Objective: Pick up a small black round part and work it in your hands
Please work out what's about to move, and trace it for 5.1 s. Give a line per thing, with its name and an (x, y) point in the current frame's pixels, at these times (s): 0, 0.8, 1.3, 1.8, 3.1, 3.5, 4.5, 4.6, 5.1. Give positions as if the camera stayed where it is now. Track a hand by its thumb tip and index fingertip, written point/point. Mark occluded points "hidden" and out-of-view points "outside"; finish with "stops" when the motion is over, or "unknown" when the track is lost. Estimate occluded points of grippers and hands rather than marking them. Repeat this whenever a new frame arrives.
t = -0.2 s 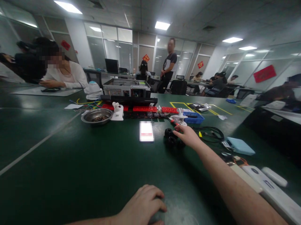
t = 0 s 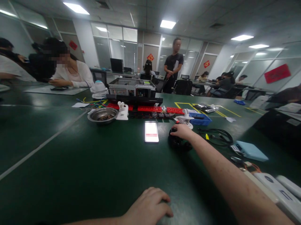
black round threaded plastic fitting: (174, 131) (152, 172) (147, 171) (147, 169) (151, 176) (149, 173) (145, 167) stops
left hand: outside/(173, 216) (154, 184)/(150, 162) (146, 163)/(148, 171) (145, 168)/(146, 163) (147, 169)/(149, 166) (148, 168)/(150, 167) (151, 174)/(149, 162) (151, 176)/(148, 161) (150, 172)/(149, 164)
right hand: (171, 133)/(171, 128) (154, 164)/(152, 169) (148, 166)/(150, 170) (151, 164)/(149, 173) (154, 167)/(150, 168) (154, 187)/(147, 169) (155, 170)/(154, 163) (157, 163)/(155, 171) (153, 176)/(152, 163)

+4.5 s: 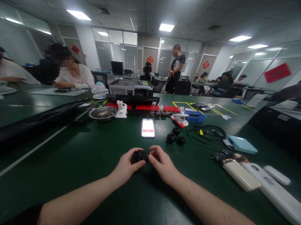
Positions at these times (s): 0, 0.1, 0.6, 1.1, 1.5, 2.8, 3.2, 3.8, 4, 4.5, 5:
black round threaded plastic fitting: (141, 156) (141, 157) (141, 156) (141, 157) (142, 159) (140, 164) (143, 166) stops
left hand: (145, 161)/(144, 152) (145, 163)/(144, 151) (145, 159)/(144, 153) (144, 158)/(144, 153) (146, 164)/(145, 152) (145, 161)/(143, 155) (147, 170)/(147, 160) (146, 169)/(145, 158) (147, 171)/(147, 159) (148, 165)/(148, 157) (146, 171)/(146, 157)
right hand: (149, 157)/(149, 152) (151, 152)/(150, 159) (147, 163)/(147, 152) (145, 165)/(146, 152) (149, 154)/(151, 163) (144, 194)/(142, 183) unknown

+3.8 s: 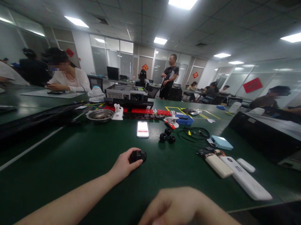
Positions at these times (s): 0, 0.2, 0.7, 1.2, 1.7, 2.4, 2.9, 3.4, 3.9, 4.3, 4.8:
right hand: outside (154, 142)/(152, 150) (143, 163)/(144, 151) (147, 152)/(149, 161) (145, 167)/(146, 155) (146, 162)/(147, 162) (149, 152)/(148, 161) (147, 159)/(145, 151) (146, 166)/(145, 154) (148, 153)/(149, 163) (145, 162)/(146, 155)

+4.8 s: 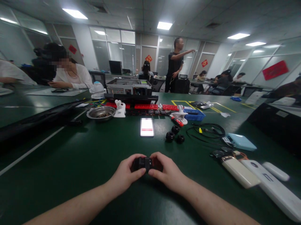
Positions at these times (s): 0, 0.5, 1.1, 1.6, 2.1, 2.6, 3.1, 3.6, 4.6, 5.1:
right hand: (149, 171)/(150, 161) (150, 167)/(151, 166) (151, 163)/(152, 168) (151, 166)/(150, 164) (150, 173)/(149, 161) (149, 175)/(149, 163) (151, 164)/(152, 168) (153, 161)/(152, 165) (149, 172)/(151, 168) (151, 164)/(154, 173)

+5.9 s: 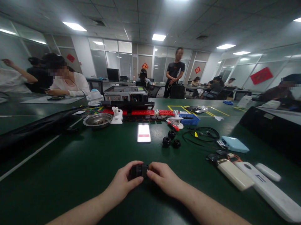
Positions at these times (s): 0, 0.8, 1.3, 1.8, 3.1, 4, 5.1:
right hand: (147, 173)/(149, 177) (146, 173)/(149, 175) (147, 171)/(150, 178) (145, 183)/(145, 168) (145, 184)/(146, 168) (147, 173)/(148, 175) (147, 184)/(147, 167)

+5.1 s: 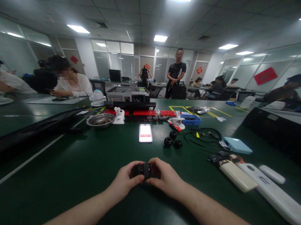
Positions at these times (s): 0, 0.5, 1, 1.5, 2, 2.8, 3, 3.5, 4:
right hand: (148, 183)/(148, 167) (148, 174)/(150, 175) (148, 172)/(149, 172) (147, 186)/(147, 167) (147, 177)/(150, 173) (147, 182)/(148, 168) (148, 175)/(149, 172) (147, 186)/(148, 169) (148, 172)/(152, 177)

